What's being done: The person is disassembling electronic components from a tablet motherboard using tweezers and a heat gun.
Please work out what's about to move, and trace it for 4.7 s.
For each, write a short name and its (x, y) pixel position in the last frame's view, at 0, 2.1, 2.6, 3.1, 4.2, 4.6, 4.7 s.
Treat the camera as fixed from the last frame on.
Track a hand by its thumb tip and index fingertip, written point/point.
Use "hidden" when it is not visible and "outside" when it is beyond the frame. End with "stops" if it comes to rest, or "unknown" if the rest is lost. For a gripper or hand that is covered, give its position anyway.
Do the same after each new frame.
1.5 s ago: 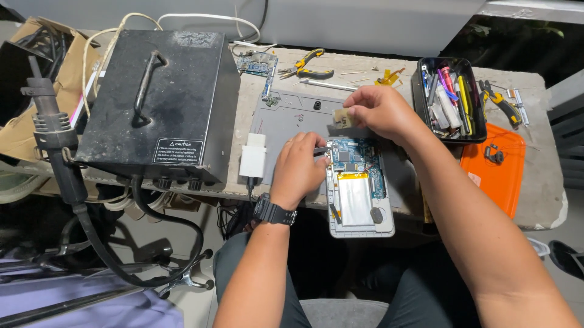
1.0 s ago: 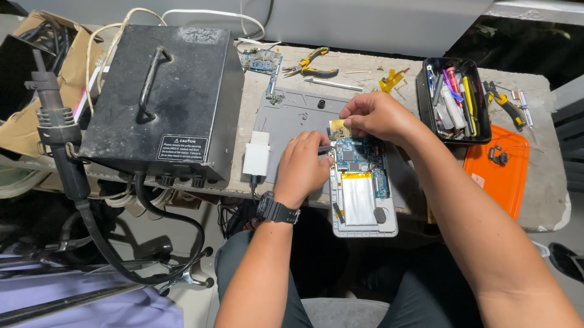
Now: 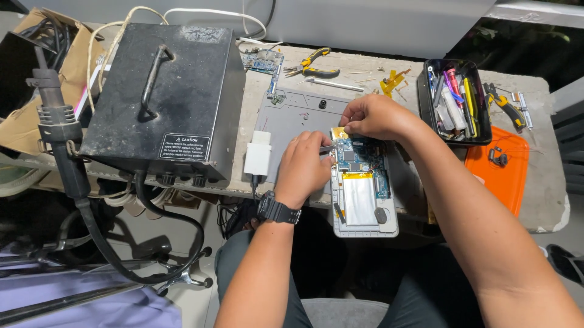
metal tweezers: (326, 149) (314, 142) (318, 145) (317, 145) (329, 143) (320, 141) (319, 140)
flux syringe with metal plunger: hidden (404, 148) (404, 148) (404, 148) (409, 139) (421, 132) (432, 131)
left hand: (332, 161)/(326, 147) (319, 144)/(313, 138) (325, 147)/(320, 139) (320, 149)/(317, 143) (341, 141)/(335, 140) (333, 135)/(327, 137) (331, 134)/(325, 137)

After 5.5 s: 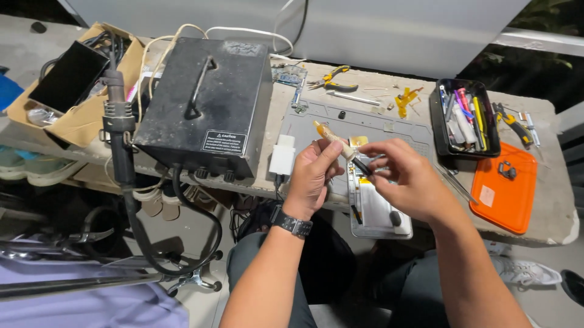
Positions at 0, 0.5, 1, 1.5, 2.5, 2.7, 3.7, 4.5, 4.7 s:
metal tweezers: hidden hidden (321, 158) (327, 160) (324, 161) (329, 165) (344, 176) stops
flux syringe with metal plunger: (349, 154) (358, 150) (414, 124) (392, 119) (393, 122) (386, 123) stops
left hand: (342, 142)/(344, 143) (337, 142)/(345, 153) (344, 152)/(346, 155) (351, 156)/(349, 160) (347, 156)/(346, 161) (346, 164)/(347, 167) (354, 183)/(358, 186) (354, 181)/(355, 180) (355, 182)/(355, 180)
right hand: (376, 175)/(363, 150) (379, 155)/(370, 143) (448, 92)/(420, 92) (423, 84)/(402, 97) (420, 85)/(402, 102) (400, 91)/(383, 114) (382, 101)/(365, 122) (389, 102)/(374, 125) (388, 99)/(374, 122)

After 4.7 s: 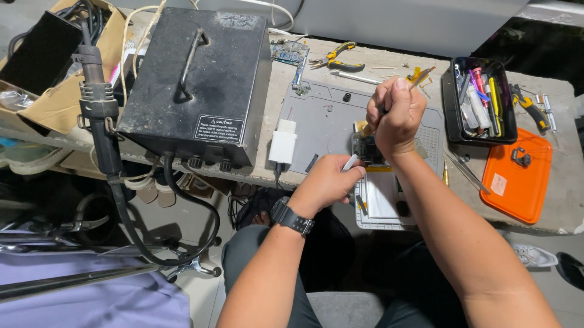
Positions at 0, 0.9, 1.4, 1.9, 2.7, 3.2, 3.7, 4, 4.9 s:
metal tweezers: (349, 164) (345, 150) (347, 144) (346, 145) (354, 155) (341, 145) (338, 136) stops
flux syringe with metal plunger: (393, 105) (412, 111) (381, 177) (377, 162) (421, 147) (437, 135) (433, 140) stops
left hand: (361, 171)/(361, 168) (364, 152)/(372, 155) (361, 148)/(363, 153) (373, 143)/(367, 150) (379, 158)/(381, 150) (344, 149)/(359, 131) (343, 139)/(347, 127) (332, 130)/(336, 129) (348, 146)/(345, 134)
right hand: (401, 80)/(383, 106) (409, 108)/(402, 101) (380, 176)/(363, 158) (377, 185)/(380, 166) (419, 156)/(426, 144) (437, 148)/(450, 144) (427, 144)/(440, 144) (429, 151)/(436, 154) (510, 166)/(502, 164)

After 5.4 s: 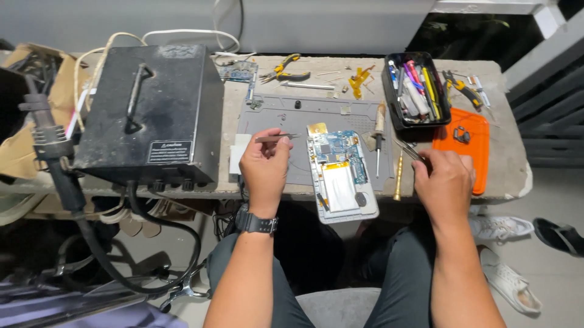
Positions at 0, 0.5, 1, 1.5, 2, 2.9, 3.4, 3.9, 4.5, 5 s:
metal tweezers: (276, 138) (297, 143) (291, 144) (286, 142) hidden hidden hidden hidden hidden hidden
metal tweezers: (413, 153) (422, 149) (404, 149) (327, 169) (218, 171) (243, 149) (252, 153) (261, 157) (279, 138) (280, 131)
black heat gun with hose: (55, 151) (55, 151) (55, 151) (55, 151) (55, 151) (79, 136) (37, 74) (182, 91) (358, 111) (363, 117)
left hand: (285, 140)/(278, 132) (301, 148)/(296, 139) (287, 152)/(287, 153) (293, 153)/(289, 151) (271, 142)/(285, 149) (296, 142)/(301, 138) (291, 148)/(293, 144) (282, 154)/(285, 142) (291, 141)/(285, 134) (288, 131)/(286, 131)
right hand: (416, 165)/(422, 155) (416, 164)/(417, 156) (398, 165)/(397, 158) (347, 173)/(343, 169) (274, 158)/(275, 164) (90, 214)/(86, 211) (16, 168)/(12, 173) unknown

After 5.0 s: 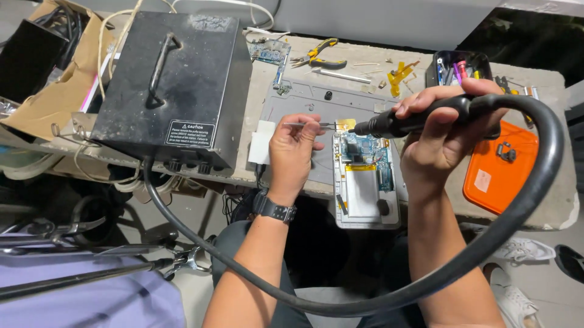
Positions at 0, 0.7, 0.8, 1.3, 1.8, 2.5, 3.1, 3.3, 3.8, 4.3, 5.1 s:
metal tweezers: (310, 126) (320, 133) (320, 132) (321, 132) (323, 134) stops
black heat gun with hose: (406, 122) (399, 133) (399, 133) (400, 132) (398, 131) (392, 133) (402, 132) (400, 131) (397, 130) (395, 130) (392, 130)
left hand: (315, 124)/(312, 122) (326, 137)/(328, 132) (323, 136)/(327, 138) (327, 135)/(327, 133) (329, 137)/(329, 135) (332, 135)/(329, 133) stops
right hand: (450, 109)/(462, 92) (434, 136)/(449, 113) (433, 138)/(448, 114) (432, 133)/(448, 110) (428, 132)/(444, 109) (421, 138)/(437, 105) (418, 138)/(431, 105) (420, 137)/(433, 104) (418, 134)/(434, 102) stops

